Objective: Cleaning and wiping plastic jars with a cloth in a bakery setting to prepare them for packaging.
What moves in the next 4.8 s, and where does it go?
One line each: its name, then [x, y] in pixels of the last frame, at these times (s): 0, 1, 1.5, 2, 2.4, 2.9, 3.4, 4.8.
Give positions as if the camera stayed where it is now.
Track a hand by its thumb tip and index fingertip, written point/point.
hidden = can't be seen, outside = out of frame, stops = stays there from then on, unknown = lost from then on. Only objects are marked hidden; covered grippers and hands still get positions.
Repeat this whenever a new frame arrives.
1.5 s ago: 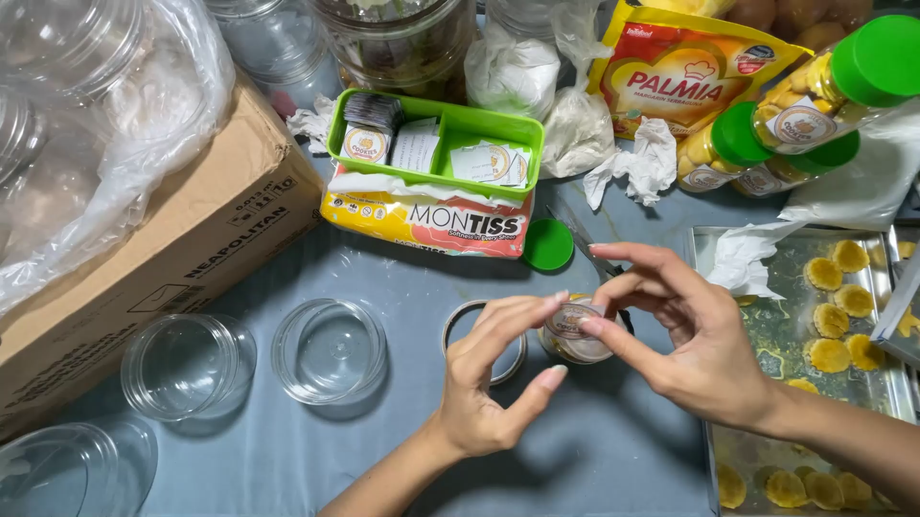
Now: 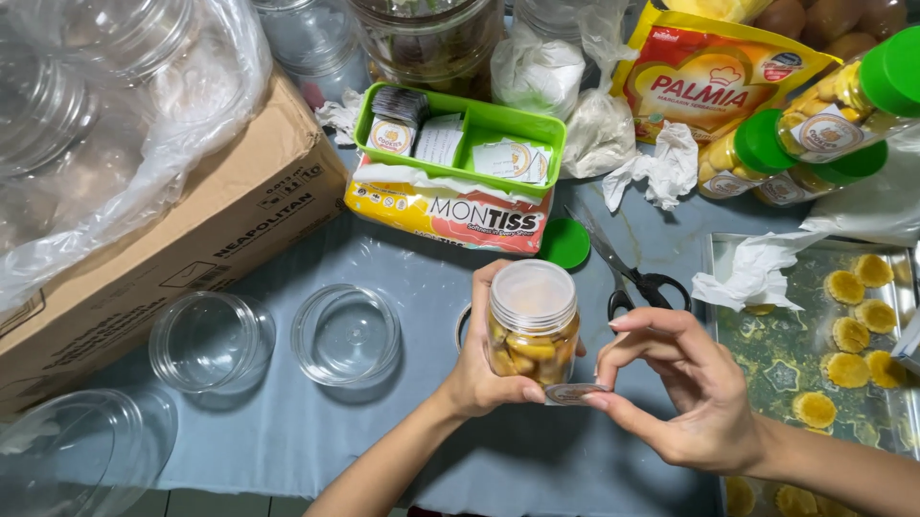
small clear jar of cookies: [533, 323] [545, 294] [538, 297] [546, 292] [525, 316] [532, 290] [531, 294] [519, 283]
cookie logo label: [575, 393] [555, 348] [553, 354] [556, 348] [538, 369] [541, 347] [539, 347] [549, 334]
left hand: [540, 398]/[525, 280] [495, 302]/[509, 239] [511, 338]/[549, 271] [503, 365]/[518, 250] [514, 377]/[560, 299] [492, 322]/[546, 264] [524, 346]/[521, 260] [515, 334]/[482, 240]
right hand: [593, 402]/[617, 324] [577, 357]/[603, 278] [569, 356]/[601, 285] [570, 349]/[613, 278] [552, 374]/[596, 306] [556, 348]/[601, 280] [551, 356]/[600, 285] [577, 350]/[627, 304]

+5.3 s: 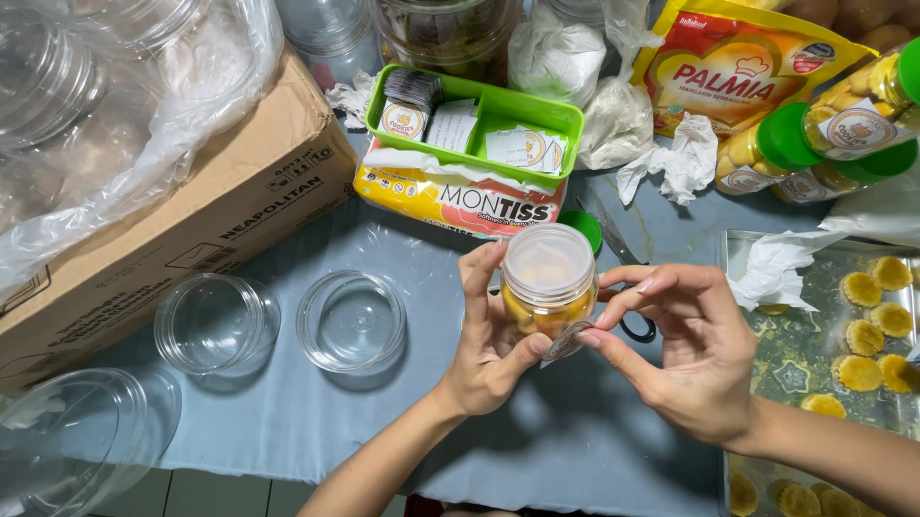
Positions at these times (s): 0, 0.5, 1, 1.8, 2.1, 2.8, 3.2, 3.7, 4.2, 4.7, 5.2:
small clear jar of cookies: [548, 287] [549, 283] [558, 328] [542, 284] [541, 289] [606, 308] [602, 318] stops
cookie logo label: [566, 342] [558, 336] [553, 338] [545, 341] [543, 346] [601, 352] [604, 363] stops
roll of tape: [500, 323] [500, 323] [500, 323] [500, 323] [500, 323] [500, 323] [500, 323] [506, 333] [533, 338] [540, 352] [546, 360]
black-handled scissors: [627, 261] [627, 261] [627, 261] [627, 261] [627, 261] [627, 261] [627, 261] [627, 261] [644, 274] [651, 271] [736, 284]
left hand: [541, 337]/[502, 249] [549, 342]/[493, 257] [543, 374]/[532, 368] [534, 340]/[491, 255] [529, 345]/[489, 259] [585, 352]/[585, 268] [580, 360]/[587, 261] [510, 378]/[541, 301] [550, 405]/[541, 296] [549, 422]/[547, 288] [552, 419]/[558, 311]
right hand: [592, 341]/[645, 295] [586, 344]/[642, 293] [602, 359]/[653, 327] [584, 338]/[632, 286] [581, 343]/[628, 255] [616, 339]/[629, 231] [618, 346]/[616, 285] [683, 292]/[683, 257] [644, 334]/[685, 293] [657, 314]/[695, 290] [755, 333]/[760, 292]

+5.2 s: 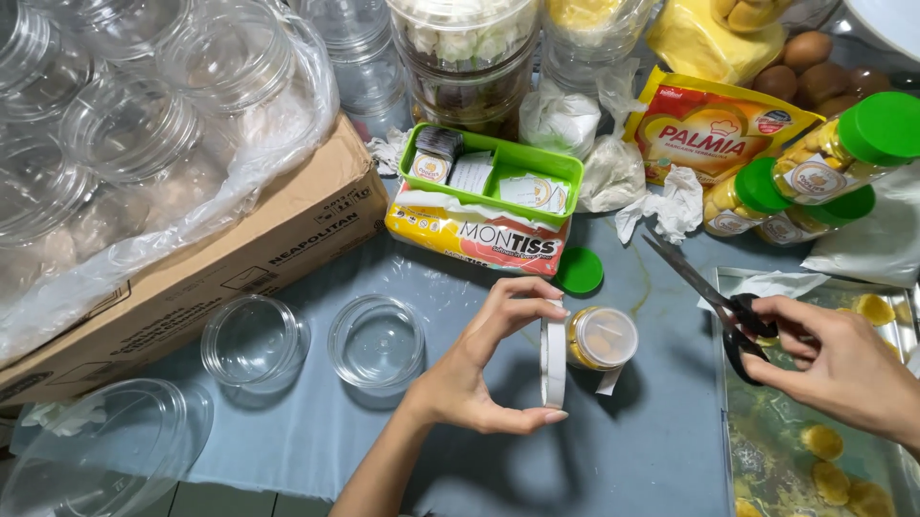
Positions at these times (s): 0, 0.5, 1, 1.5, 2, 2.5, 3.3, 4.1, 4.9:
small clear jar of cookies: [601, 339] [601, 339] [601, 339] [601, 339] [601, 339] [601, 339] [601, 339] [604, 343] [635, 334]
cookie logo label: [608, 382] [608, 382] [608, 382] [608, 382] [608, 382] [608, 382] [608, 382] [608, 382] [648, 373]
roll of tape: [553, 360] [576, 399] [581, 413] [579, 412] [576, 412] [503, 323] stops
black-handled scissors: [720, 306] [694, 392] [693, 401] [699, 397] [695, 379] [705, 367] [719, 325] [647, 318] [629, 288]
left hand: [560, 416]/[563, 319] [570, 457]/[597, 353] [573, 470]/[609, 372] [572, 469]/[605, 369] [563, 473]/[599, 363] [550, 382]/[546, 290] [571, 352]/[552, 317] [613, 391]/[550, 312] [557, 338]/[562, 337]
right hand: [748, 360]/[751, 322] [698, 471]/[754, 412] [695, 474]/[772, 420] [697, 461]/[774, 415] [697, 453]/[753, 385] [688, 414]/[788, 365] [696, 370]/[796, 383] [651, 402]/[636, 285] [649, 362]/[630, 290]

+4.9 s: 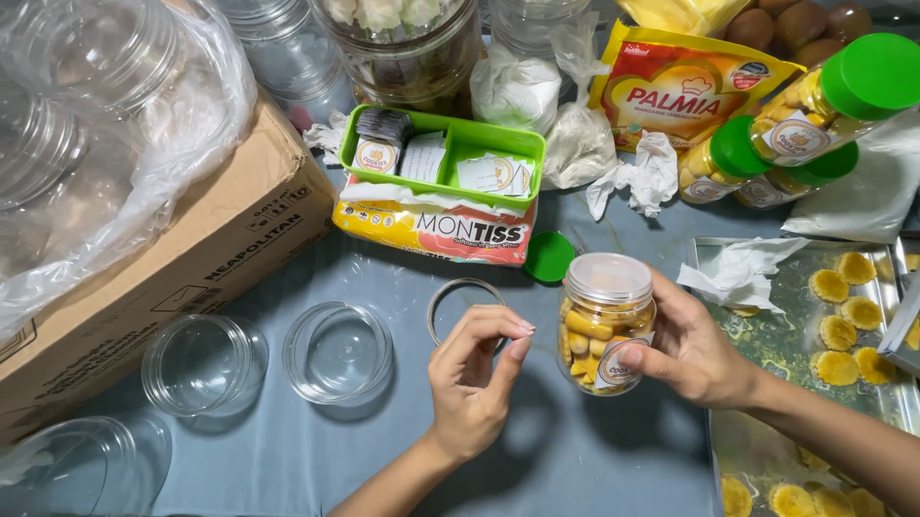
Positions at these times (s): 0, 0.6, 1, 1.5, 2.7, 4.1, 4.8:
small clear jar of cookies: [605, 323] [596, 326] [594, 318] [590, 315] stops
cookie logo label: [622, 362] [609, 366] [601, 357] [598, 351] [594, 349] stops
left hand: [520, 339]/[525, 337] [528, 340]/[532, 332] [556, 357]/[562, 350] [542, 346]/[551, 344] [536, 347]/[540, 344] [527, 344]/[526, 338] [526, 333]/[527, 331]
right hand: [621, 352]/[600, 274] [606, 358]/[587, 282] [600, 349]/[584, 275] [596, 347]/[584, 272] [589, 345]/[579, 273] stops

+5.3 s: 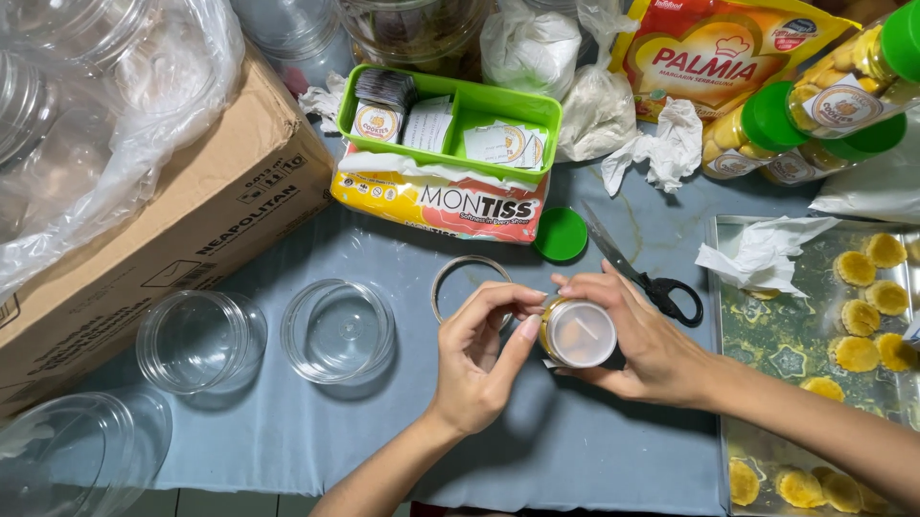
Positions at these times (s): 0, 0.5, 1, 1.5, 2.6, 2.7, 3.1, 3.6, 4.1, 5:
small clear jar of cookies: [578, 332] [574, 332] [574, 332] [574, 332] [589, 316] [605, 311] [615, 341] [605, 342] stops
cookie logo label: [553, 365] [574, 379] [574, 379] [574, 379] [586, 354] [608, 348] [626, 373] [616, 375] stops
left hand: [531, 322]/[539, 301] [542, 360]/[568, 316] [545, 366]/[570, 317] [558, 344]/[524, 279] [541, 325]/[514, 293] [544, 327]/[518, 291] [571, 361]/[548, 290] [578, 388]/[563, 307] [580, 383]/[557, 303] [578, 385]/[552, 306]
right hand: [566, 373]/[567, 297] [588, 314]/[594, 301] [589, 314]/[587, 311] [585, 323]/[586, 320] [568, 365]/[603, 271] [587, 355]/[622, 244] [608, 390]/[601, 247] [598, 402]/[594, 248] [594, 403]/[593, 253] [596, 390]/[595, 259]

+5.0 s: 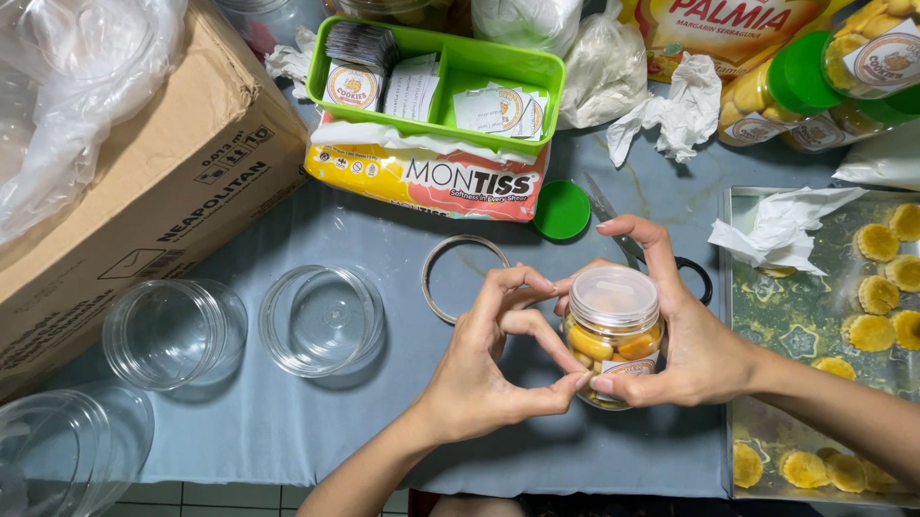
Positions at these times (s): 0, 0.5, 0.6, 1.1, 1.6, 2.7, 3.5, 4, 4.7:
small clear jar of cookies: [612, 336] [606, 328] [605, 328] [588, 324] [585, 338] [515, 301] [561, 318] [545, 344] [553, 315]
cookie logo label: [624, 376] [612, 358] [613, 362] [580, 352] [570, 371] [507, 338] hidden hidden hidden
crumpled white wiping tissue: [776, 231] [776, 231] [776, 231] [776, 231] [776, 231] [776, 231] [597, 288] [570, 321] [589, 293]
left hand: [580, 381]/[551, 295] [616, 422]/[576, 256] [603, 393]/[574, 259] [544, 317]/[559, 253] [528, 349]/[561, 270] [456, 331]/[494, 243] [530, 309]/[546, 241] [507, 335]/[558, 245] [519, 279]/[550, 230]
right hand: [599, 384]/[599, 240] [626, 347]/[608, 223] [676, 317]/[617, 220] [612, 367]/[595, 225] [610, 377]/[590, 256] [649, 209]/[650, 186] [620, 361]/[572, 332] [597, 400]/[541, 360] [609, 374]/[585, 340]

